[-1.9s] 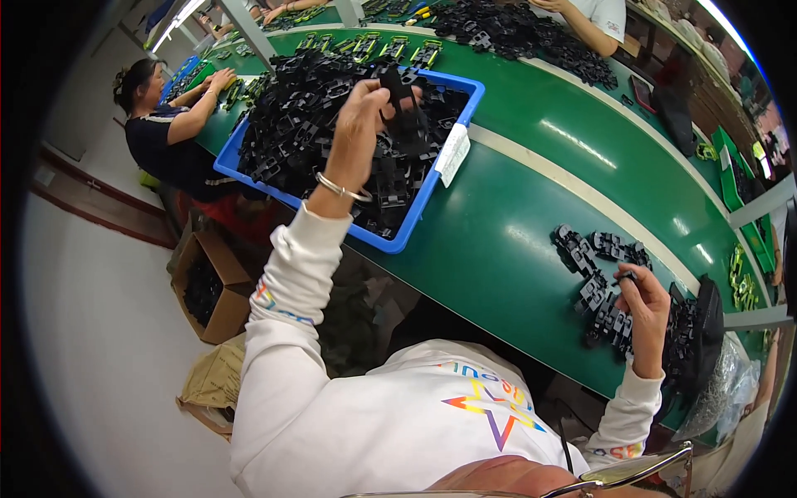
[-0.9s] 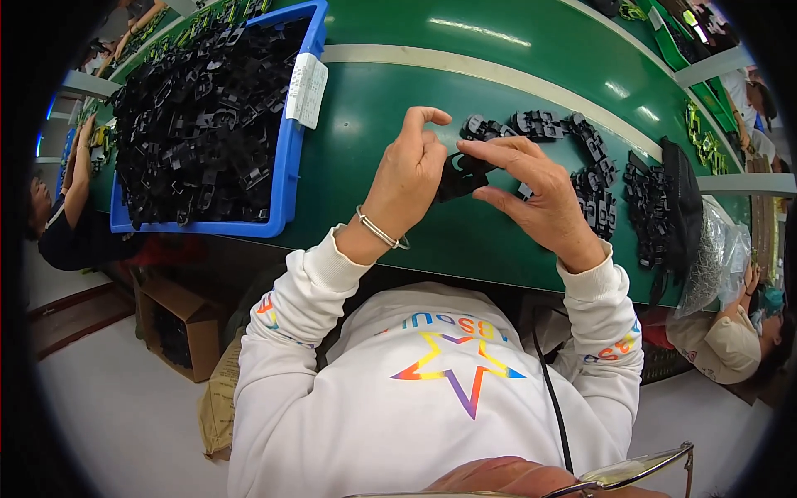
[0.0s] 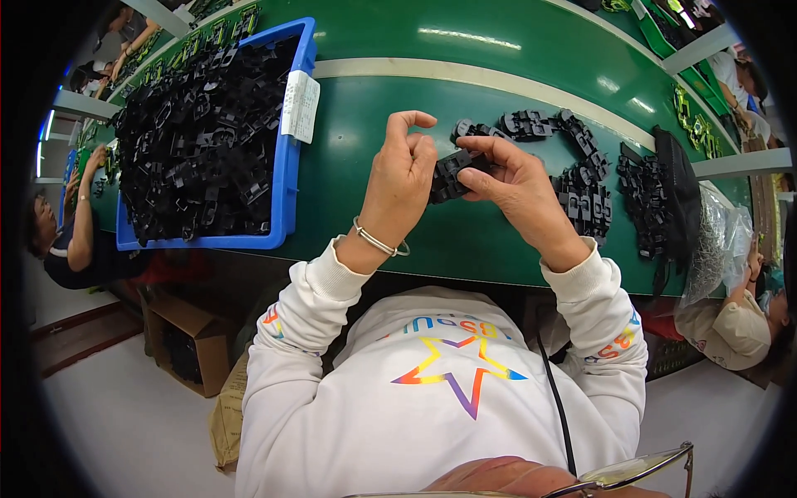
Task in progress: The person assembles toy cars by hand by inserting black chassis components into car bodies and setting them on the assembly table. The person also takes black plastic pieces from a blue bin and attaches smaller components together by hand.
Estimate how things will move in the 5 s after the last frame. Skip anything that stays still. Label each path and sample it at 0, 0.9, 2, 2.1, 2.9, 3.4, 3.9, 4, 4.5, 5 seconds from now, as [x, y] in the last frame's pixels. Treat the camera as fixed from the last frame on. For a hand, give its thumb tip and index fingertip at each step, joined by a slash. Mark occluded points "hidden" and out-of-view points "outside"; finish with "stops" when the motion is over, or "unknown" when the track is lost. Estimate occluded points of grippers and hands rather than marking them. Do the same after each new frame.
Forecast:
black plastic chassis piece: [453, 176] [452, 163] [473, 179] stops
black plastic chassis piece: hidden hidden [247, 146] [245, 149] [280, 172] [435, 153] [452, 164] [453, 167] [466, 151] [464, 174]
small black plastic part: hidden hidden hidden hidden [558, 149] [517, 147] [496, 158] [477, 161] [494, 146] [475, 166]
left hand: [430, 138]/[427, 125] [450, 173]/[451, 153] [239, 163]/[228, 153] [242, 166]/[228, 160] [291, 174]/[287, 161] [446, 171]/[448, 153] [456, 195]/[436, 138] [457, 197]/[443, 141] [433, 139]/[437, 143] [433, 139]/[444, 141]
right hand: [463, 172]/[459, 145] [474, 183]/[474, 143] [647, 185]/[647, 181] [649, 185]/[648, 180] [562, 154]/[553, 136] [522, 158]/[509, 134] [500, 171]/[489, 147] [498, 178]/[481, 151] [508, 162]/[494, 134] [489, 177]/[480, 161]

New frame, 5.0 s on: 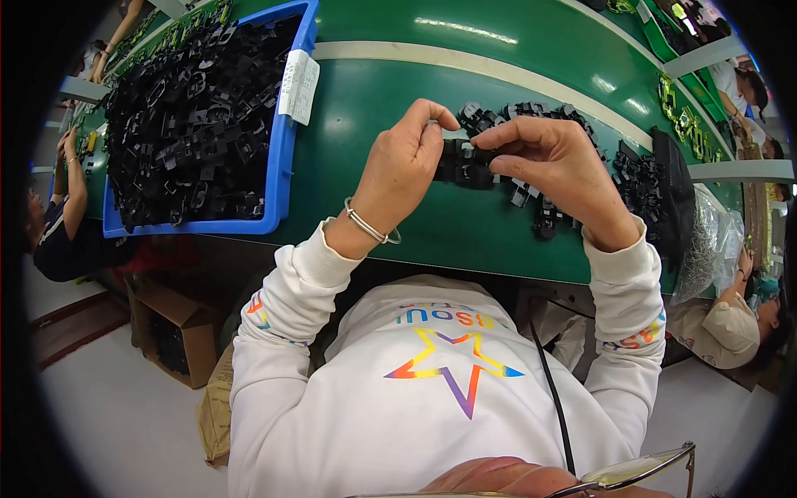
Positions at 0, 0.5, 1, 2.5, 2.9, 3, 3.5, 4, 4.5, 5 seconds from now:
black plastic chassis piece: [462, 163] [459, 159] [458, 162] [436, 114] stops
black plastic chassis piece: hidden hidden hidden hidden [262, 145] [258, 140] [365, 142] [440, 148] [451, 151] [456, 152]
small black plastic part: hidden hidden hidden hidden [615, 158] [598, 152] [514, 138] [467, 140] [474, 146] hidden
left hand: [437, 124]/[447, 127] [434, 127]/[445, 130] [431, 123]/[443, 124] [364, 135]/[359, 116] [262, 160]/[254, 126] [263, 151]/[254, 126] [317, 119]/[340, 104] [419, 140]/[428, 136] [427, 144]/[435, 143] [430, 140]/[440, 141]
right hand: [495, 166]/[485, 149] [478, 159]/[474, 136] [475, 161]/[464, 136] [635, 225]/[637, 217] [619, 169]/[617, 152] [604, 159]/[602, 139] [530, 144]/[518, 130] [485, 144]/[480, 141] [471, 161]/[487, 153] [481, 144]/[478, 151]

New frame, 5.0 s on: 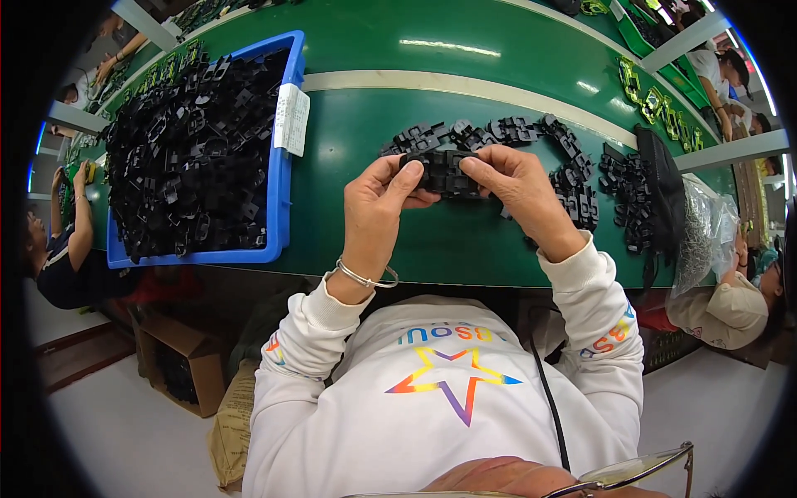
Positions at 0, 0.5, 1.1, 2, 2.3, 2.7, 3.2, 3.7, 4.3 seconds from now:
black plastic chassis piece: [442, 173] [427, 166] [375, 171] [389, 150] stops
black plastic chassis piece: hidden hidden hidden hidden [205, 185] [298, 161] [427, 184] [428, 170] [435, 170]
small black plastic part: hidden hidden hidden hidden [606, 167] [537, 140] [458, 164] [448, 156] [448, 161]
left hand: [416, 163]/[426, 163] [447, 180]/[409, 143] [373, 171]/[363, 146] [228, 163]/[213, 128] [218, 186]/[204, 169] [321, 176]/[308, 151] [395, 158]/[422, 171] [397, 149]/[417, 157] [408, 149]/[426, 157]
right hand: [465, 162]/[464, 170] [453, 168]/[453, 180] [470, 183]/[473, 167] [629, 196]/[632, 183] [607, 178]/[608, 159] [543, 151]/[528, 132] [473, 170]/[460, 148] [457, 166]/[457, 157] [455, 170]/[455, 163]

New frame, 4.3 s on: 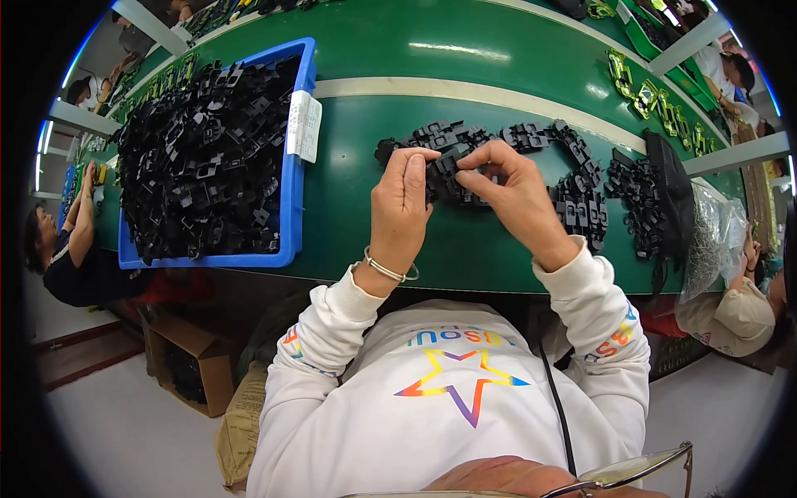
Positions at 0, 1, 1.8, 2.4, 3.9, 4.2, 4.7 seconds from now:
black plastic chassis piece: [446, 177] [451, 176] [450, 186] [429, 211] [419, 193] stops
black plastic chassis piece: hidden hidden hidden hidden [232, 177] [377, 178] [428, 183]
small black plastic part: hidden hidden hidden [616, 190] [589, 149] [490, 161] [450, 184]
left hand: [419, 156]/[437, 163] [447, 165]/[435, 159] [456, 196]/[437, 167] [413, 222]/[399, 195] [214, 159]/[231, 133] [358, 156]/[386, 139] [411, 173]/[422, 162]
right hand: [465, 176]/[465, 169] [466, 178]/[462, 155] [460, 177]/[461, 179] [621, 203]/[623, 191] [599, 163]/[595, 146] [503, 169]/[498, 150] [455, 196]/[456, 185]

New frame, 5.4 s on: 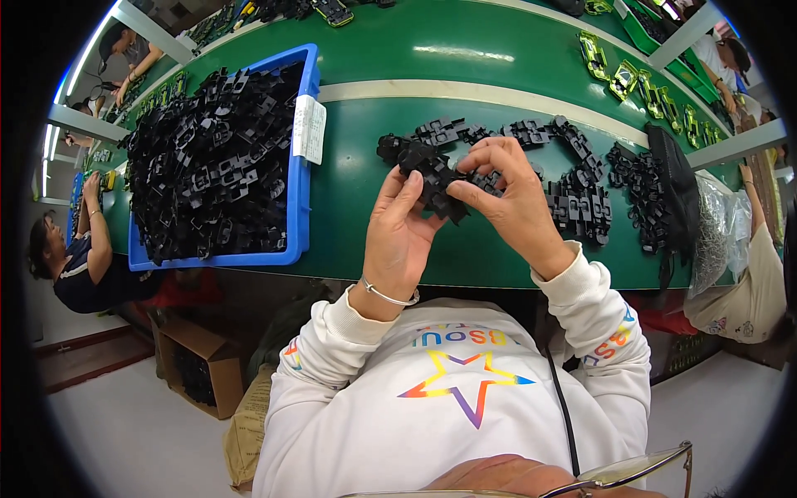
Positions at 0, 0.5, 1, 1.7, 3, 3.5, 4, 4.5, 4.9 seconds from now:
black plastic chassis piece: [432, 181] [442, 180] [447, 193] [482, 221] stops
black plastic chassis piece: hidden hidden hidden hidden [327, 150] [420, 172] [421, 173] [432, 181] [429, 176]
left hand: [413, 175]/[421, 159] [457, 205]/[433, 162] [450, 196]/[436, 166] [467, 217]/[444, 168] [277, 146]/[300, 136] [391, 150]/[411, 153] [434, 176]/[420, 156] [447, 198]/[426, 156] [429, 177]/[426, 153]
right hand: [457, 184]/[465, 167] [467, 191]/[460, 175] [464, 195]/[463, 186] [615, 187]/[616, 179] [477, 162]/[464, 149] [443, 172]/[442, 159] [449, 181]/[447, 180] [453, 191]/[453, 194] [450, 196]/[450, 188]

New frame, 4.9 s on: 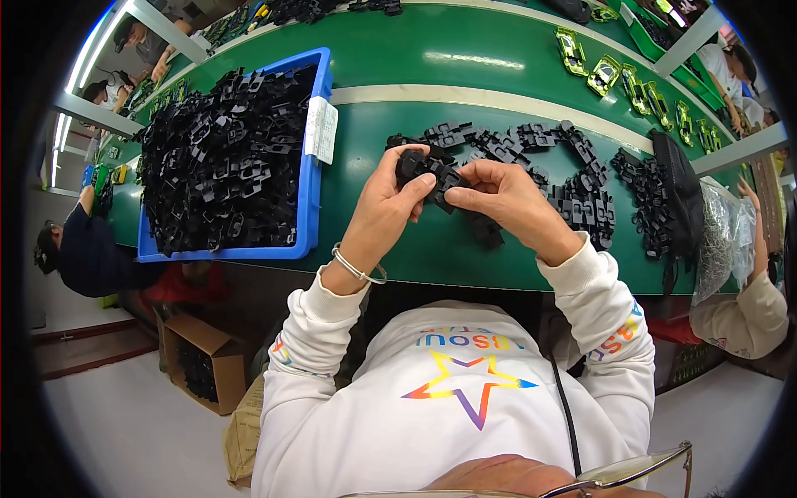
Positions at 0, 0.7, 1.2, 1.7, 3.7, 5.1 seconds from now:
black plastic chassis piece: [431, 177] [447, 177] [599, 141] [611, 131] [481, 89] [484, 115]
lime green toy car body: [570, 52] [570, 52] [570, 52] [552, 47] [489, 82] [495, 116]
left hand: [430, 177]/[428, 155] [452, 173]/[444, 156] [551, 68]/[529, 62] [543, 43]/[531, 44] [483, 127]/[468, 78] [481, 120]/[479, 92]
right hand: [451, 196]/[451, 189] [473, 189]/[475, 171] [597, 166]/[611, 140] [612, 152]/[620, 129] [492, 121]/[511, 75] [510, 90]/[511, 71]

